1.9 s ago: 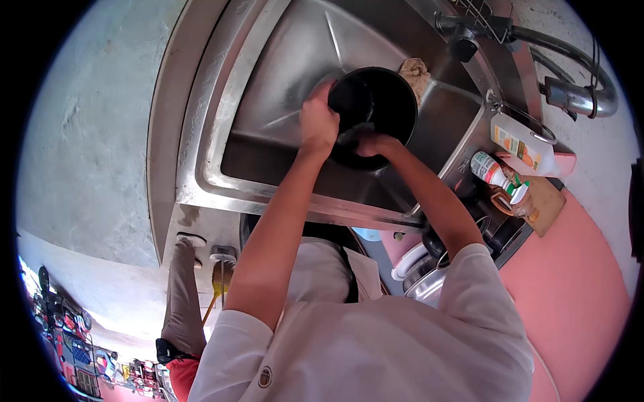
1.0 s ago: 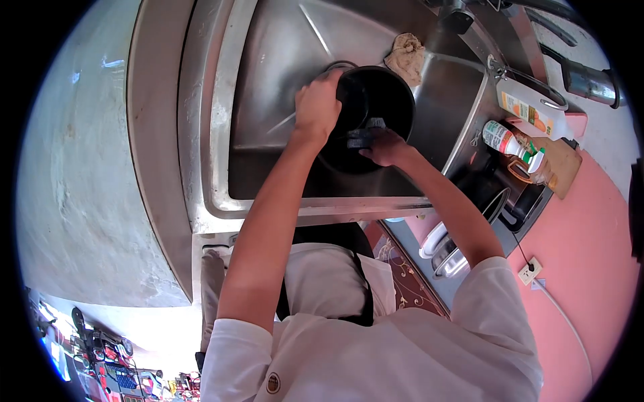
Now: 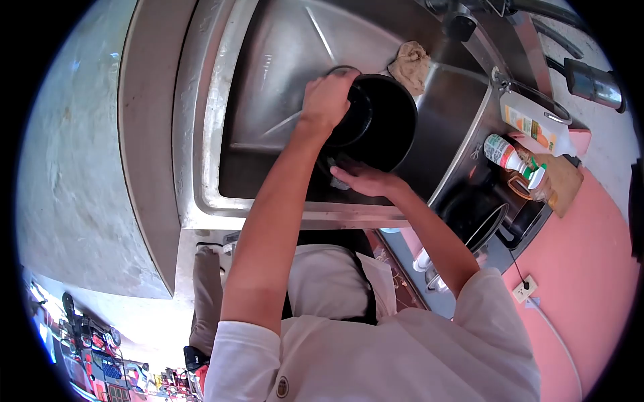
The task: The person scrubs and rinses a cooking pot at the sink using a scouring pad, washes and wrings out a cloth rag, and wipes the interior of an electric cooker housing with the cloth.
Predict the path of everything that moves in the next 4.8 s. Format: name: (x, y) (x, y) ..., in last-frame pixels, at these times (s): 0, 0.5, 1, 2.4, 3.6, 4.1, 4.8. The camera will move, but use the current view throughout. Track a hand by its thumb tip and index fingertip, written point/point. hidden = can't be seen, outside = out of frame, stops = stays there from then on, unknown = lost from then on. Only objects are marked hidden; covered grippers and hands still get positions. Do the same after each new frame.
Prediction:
copper-colored pot with black interior: (368, 124) (357, 133) (356, 128) (355, 122) (356, 120) (365, 117) (352, 110)
gray scouring pad: (338, 176) (320, 160) hidden hidden hidden (331, 168) (362, 96)
left hand: (342, 97)/(353, 75) (312, 113)/(319, 95) (307, 113)/(311, 90) (301, 105)/(311, 83) (301, 100)/(311, 80) (312, 102)/(317, 80) (317, 69)/(327, 42)
right hand: (333, 174)/(341, 159) (313, 165)/(315, 156) (300, 146)/(297, 142) (307, 147)/(304, 142) (299, 138)/(291, 134) (338, 182)/(338, 159) (349, 128)/(355, 111)

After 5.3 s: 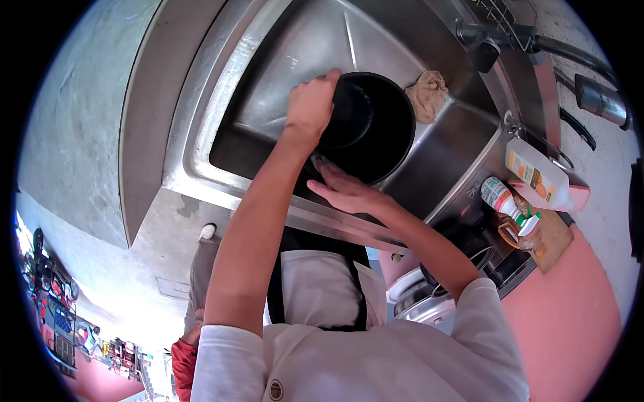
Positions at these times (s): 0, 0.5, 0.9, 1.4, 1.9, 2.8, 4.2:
copper-colored pot with black interior: (363, 128) (363, 127) (358, 125) (360, 120) (348, 125) (349, 133) (356, 127)
gray scouring pad: (319, 163) (341, 169) (366, 142) (363, 132) (343, 170) (380, 113) (435, 152)
left hand: (324, 100)/(331, 81) (328, 97)/(339, 76) (347, 77)/(365, 69) (317, 100)/(322, 78) (331, 87)/(349, 71) (340, 85)/(361, 72) (305, 127)/(310, 113)
right hand: (322, 175)/(329, 160) (340, 185)/(347, 165) (352, 163)/(356, 145) (360, 146)/(362, 131) (350, 190)/(350, 169) (388, 149)/(385, 119) (432, 147)/(431, 147)

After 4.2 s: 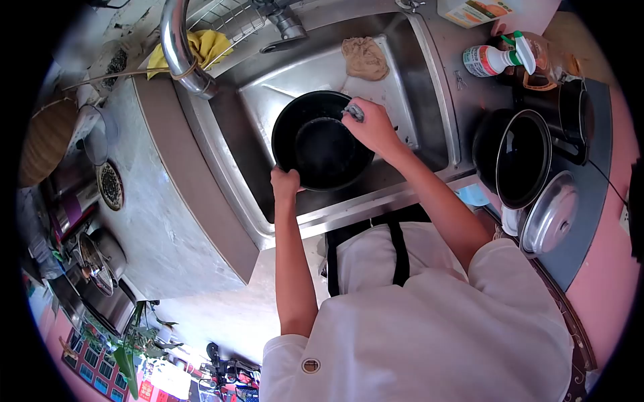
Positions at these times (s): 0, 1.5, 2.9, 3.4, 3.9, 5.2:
copper-colored pot with black interior: (323, 141) (303, 140) (294, 167) (318, 174) (310, 148) (285, 113)
gray scouring pad: (354, 112) (325, 133) (237, 125) (318, 98) (312, 179) (257, 105)
left hand: (291, 172)/(292, 161) (270, 200)/(258, 159) (259, 180)/(276, 192) (251, 201)/(270, 213) (269, 161)/(290, 164) (313, 147)/(313, 137)
right hand: (345, 113)/(350, 111) (337, 168)/(309, 123) (244, 133)/(236, 126) (328, 99)/(322, 108) (327, 187)/(308, 161) (257, 110)/(250, 98)

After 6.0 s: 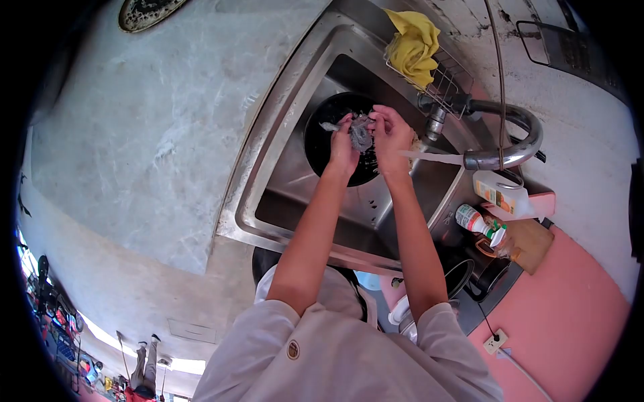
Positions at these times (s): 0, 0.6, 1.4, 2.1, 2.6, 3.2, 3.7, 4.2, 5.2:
copper-colored pot with black interior: (346, 139) (346, 139) (346, 139) (346, 139) (346, 139) (348, 139) (338, 136) (343, 155) (364, 157)
gray scouring pad: (360, 132) (355, 114) (394, 139) (389, 122) (385, 120) (360, 127) (404, 159) (450, 134) (450, 134)
left hand: (348, 117)/(355, 112) (346, 137)/(349, 132) (381, 144)/(386, 140) (368, 126)/(380, 124) (374, 128)/(379, 106) (320, 147)/(310, 133) (313, 162)/(309, 142) (310, 173)/(304, 151) (326, 168)/(329, 157)
right hand: (372, 119)/(373, 109) (371, 112)/(372, 111) (396, 134)/(394, 131) (386, 122)/(376, 122) (401, 125)/(396, 117) (374, 118)/(370, 129) (426, 149)/(419, 147) (403, 156)/(410, 144) (403, 172)/(406, 146)

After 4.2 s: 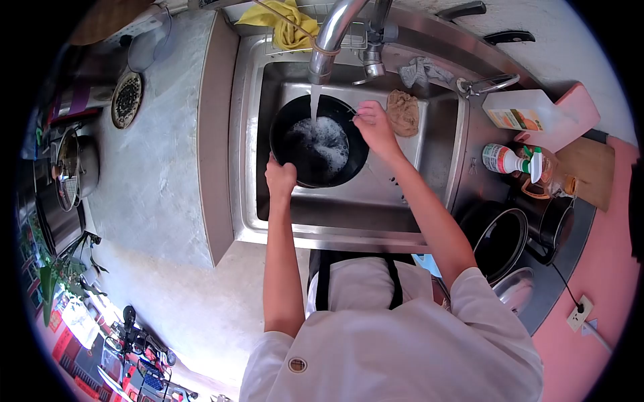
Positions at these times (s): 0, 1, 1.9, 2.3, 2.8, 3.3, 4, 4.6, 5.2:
copper-colored pot with black interior: (319, 142) (340, 135) (324, 141) (310, 135) (306, 118) (313, 111) (317, 123) (316, 127) (328, 126)
left hand: (284, 168)/(279, 152) (300, 159)/(303, 148) (290, 166)/(292, 156) (302, 163)/(290, 159) (295, 129)/(292, 124) (317, 96)/(319, 110) (281, 147)/(299, 139) (291, 150)/(305, 142) (285, 118)/(300, 136)
right hand: (360, 116)/(367, 101) (378, 132)/(369, 106) (360, 129)/(349, 106) (316, 109)/(302, 90) (300, 109)/(290, 85) (335, 98)/(338, 86) (307, 111)/(312, 89) (311, 97)/(311, 79) (363, 107)/(360, 104)

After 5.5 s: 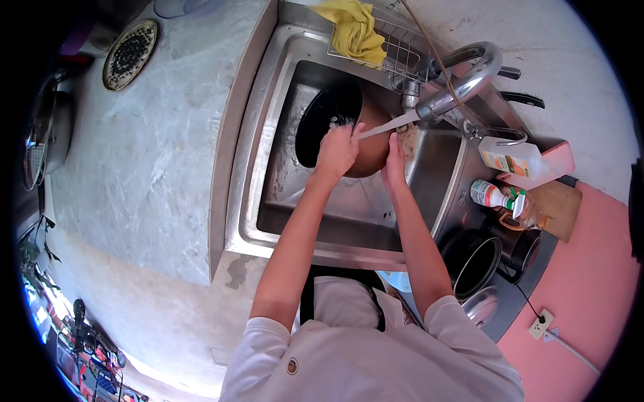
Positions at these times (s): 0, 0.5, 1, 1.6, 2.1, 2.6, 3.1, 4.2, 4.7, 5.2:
copper-colored pot with black interior: (344, 130) (328, 134) (323, 134) (326, 135) (324, 134) (326, 135) (326, 134) (330, 136) stops
left hand: (359, 127)/(355, 133) (350, 179)/(354, 168) (301, 169)/(288, 164) (293, 159)/(287, 143) (293, 157)/(288, 144) (294, 156)/(284, 141) (294, 152)/(287, 138) (297, 151)/(288, 137) (298, 149)/(289, 135) (300, 146)/(290, 132)
right hand: (397, 134)/(388, 130) (369, 142)/(368, 137) (327, 141)/(327, 125) (303, 145)/(305, 122) (308, 127)/(325, 112) (321, 164)/(320, 145) (299, 141)/(313, 120) (333, 170)/(341, 153) (338, 131)/(327, 111) (347, 112)/(328, 106)

